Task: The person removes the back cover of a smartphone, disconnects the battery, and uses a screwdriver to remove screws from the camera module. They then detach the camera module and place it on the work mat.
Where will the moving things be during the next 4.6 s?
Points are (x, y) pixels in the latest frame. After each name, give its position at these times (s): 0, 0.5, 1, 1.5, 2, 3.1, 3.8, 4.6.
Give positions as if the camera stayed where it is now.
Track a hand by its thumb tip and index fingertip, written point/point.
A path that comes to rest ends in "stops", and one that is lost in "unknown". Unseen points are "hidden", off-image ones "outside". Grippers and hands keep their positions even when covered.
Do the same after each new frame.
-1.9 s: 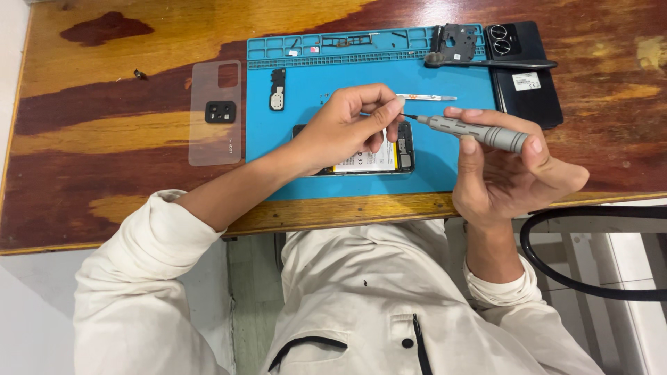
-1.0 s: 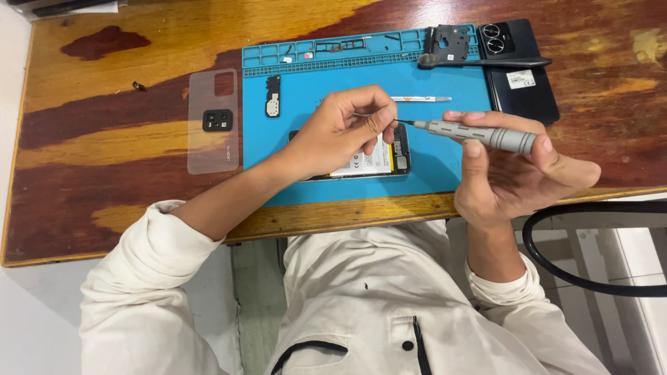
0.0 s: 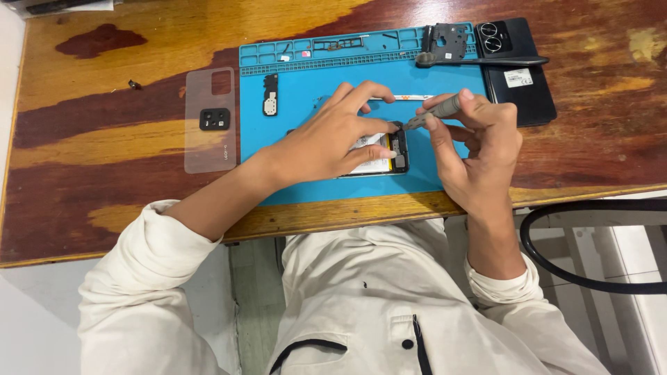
gray precision screwdriver: (436, 111) (424, 112) (409, 111) (411, 110) (409, 114) (348, 50) (359, 36) (318, 93)
left hand: (389, 160)/(395, 134) (384, 165)/(391, 134) (292, 89)/(300, 74) (309, 105)/(312, 91) (305, 73)/(294, 70) (300, 45)/(313, 65) (314, 64)/(321, 77) (299, 150)/(310, 141)
right hand: (430, 116)/(461, 100) (418, 117)/(445, 97) (403, 122)/(425, 101) (406, 123)/(432, 96) (404, 130)/(428, 100) (347, 57)/(385, 17) (353, 47)/(392, 12) (322, 107)/(321, 66)

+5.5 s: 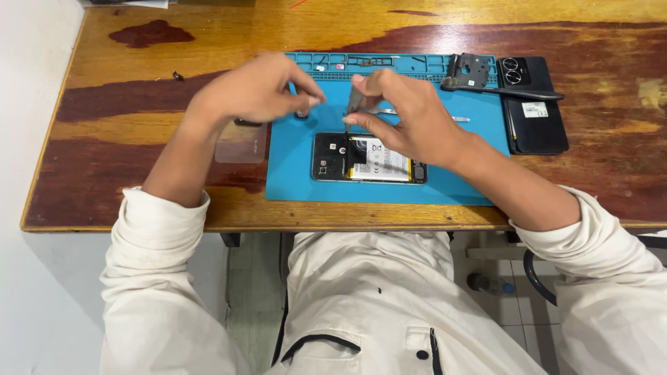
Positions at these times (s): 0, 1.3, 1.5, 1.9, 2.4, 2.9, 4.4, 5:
gray precision screwdriver: (354, 102) (372, 87) (383, 76) (391, 67) (399, 56) (414, 44) (409, 59) (377, 82)
left hand: (316, 110)/(327, 102) (344, 121)/(339, 112) (342, 118)/(338, 110) (343, 126)/(346, 116) (351, 100)/(344, 97) (347, 55)/(350, 82) (344, 54)/(346, 85) (327, 116)/(326, 120)
right hand: (350, 120)/(362, 90) (366, 103)/(377, 63) (376, 87)/(394, 49) (384, 79)/(407, 41) (390, 69)/(419, 32) (407, 56)/(454, 26) (404, 72)/(452, 46) (380, 93)/(404, 65)

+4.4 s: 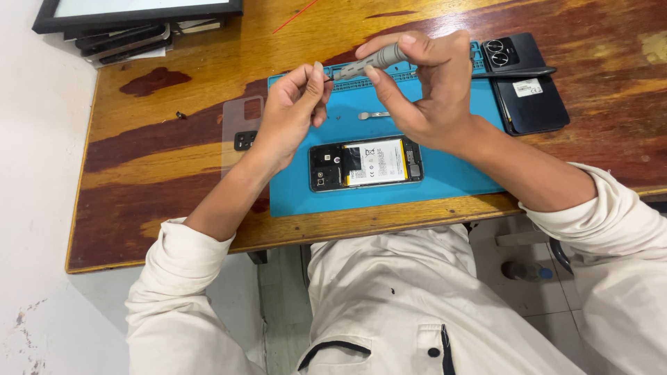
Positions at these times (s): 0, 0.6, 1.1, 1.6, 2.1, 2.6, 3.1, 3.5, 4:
gray precision screwdriver: (370, 61) (347, 88) (323, 120) (305, 125) (303, 131) (316, 127) (357, 59) (347, 73) (345, 74)
left hand: (317, 66)/(326, 94) (312, 127)/(314, 131) (303, 151)/(316, 147) (311, 117)/(323, 99) (329, 121)/(331, 102) (297, 43)/(300, 56) (304, 56)/(313, 76) (307, 67)/(320, 83) (306, 67)/(319, 85)
right hand: (371, 74)/(405, 42) (354, 97)/(368, 67) (329, 130)/(328, 106) (316, 125)/(295, 106) (318, 143)/(292, 115) (319, 134)/(313, 107) (355, 67)/(377, 34) (349, 82)/(371, 61) (348, 84)/(369, 65)

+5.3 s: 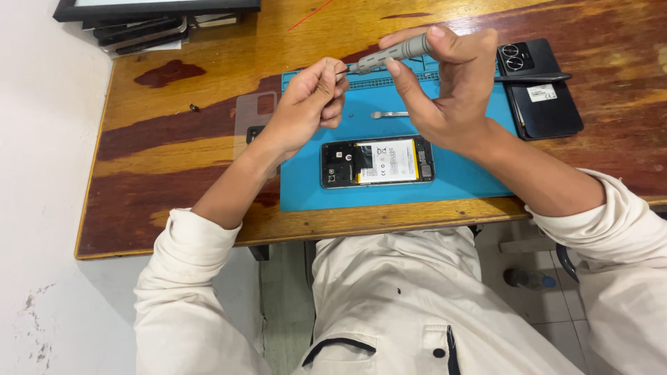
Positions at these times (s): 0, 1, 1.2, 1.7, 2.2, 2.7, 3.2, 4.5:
gray precision screwdriver: (390, 54) (385, 58) (385, 59) (388, 57) (355, 138) (350, 145) (346, 156) (343, 152)
left hand: (334, 66)/(345, 85) (332, 65)/(347, 82) (334, 66)/(350, 84) (346, 94)/(345, 107) (341, 175)/(347, 177) (339, 171)/(339, 176) (337, 164)/(340, 168) (352, 115)/(345, 108)
right hand: (391, 63)/(430, 42) (386, 68)/(423, 41) (387, 69)/(424, 43) (391, 66)/(424, 35) (365, 145)/(353, 116) (359, 153)/(352, 130) (362, 166)/(345, 149) (354, 169)/(338, 142)

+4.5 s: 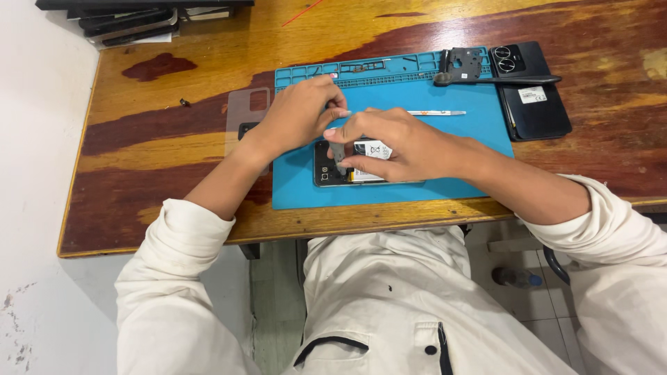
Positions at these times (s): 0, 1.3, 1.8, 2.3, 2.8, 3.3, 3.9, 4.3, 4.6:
gray precision screwdriver: (338, 151) (389, 60) (388, 59) (333, 144) (324, 151) (310, 166) (310, 162) (310, 161) (318, 158)
left hand: (346, 114)/(340, 107) (341, 73)/(342, 97) (341, 84)/(342, 103) (309, 187)/(321, 178) (304, 169)/(318, 165) (306, 103)/(315, 96) (341, 119)/(343, 107) (338, 122)/(336, 103) (340, 114)/(337, 107)
right hand: (348, 168)/(333, 141) (385, 72)/(417, 37) (384, 72)/(417, 42) (340, 159)/(339, 124) (332, 166)/(325, 131) (331, 181)/(309, 159) (318, 182)/(308, 154) (315, 178)/(311, 153) (320, 175)/(314, 145)

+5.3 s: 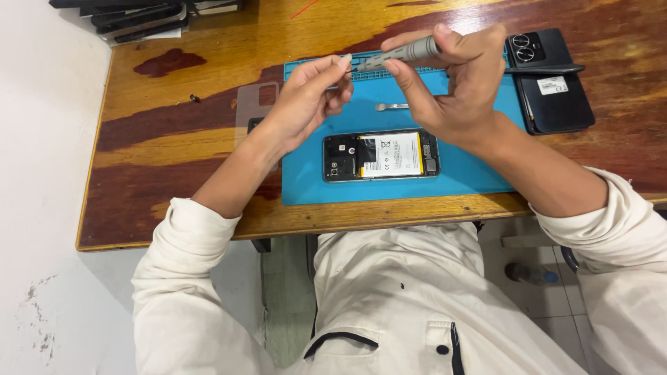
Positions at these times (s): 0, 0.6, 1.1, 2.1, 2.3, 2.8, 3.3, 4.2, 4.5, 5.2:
gray precision screwdriver: (399, 54) (401, 52) (400, 49) (405, 47) (406, 47) (376, 96) (368, 111) (354, 123) (346, 129) (395, 47)
left hand: (344, 60)/(343, 82) (346, 60)/(346, 84) (346, 59)/(346, 83) (348, 60)/(350, 83) (350, 62)/(351, 86) (346, 142)/(354, 144) (348, 140)/(353, 147) (348, 99)/(349, 88) (351, 99)/(347, 94) (348, 66)/(350, 85)
right hand: (394, 60)/(438, 34) (394, 55)/(438, 31) (394, 53)/(438, 30) (398, 50)/(442, 27) (400, 48)/(444, 25) (369, 101)/(388, 71) (361, 122)/(374, 95) (360, 139)/(359, 111) (354, 144)/(343, 118) (392, 55)/(423, 21)

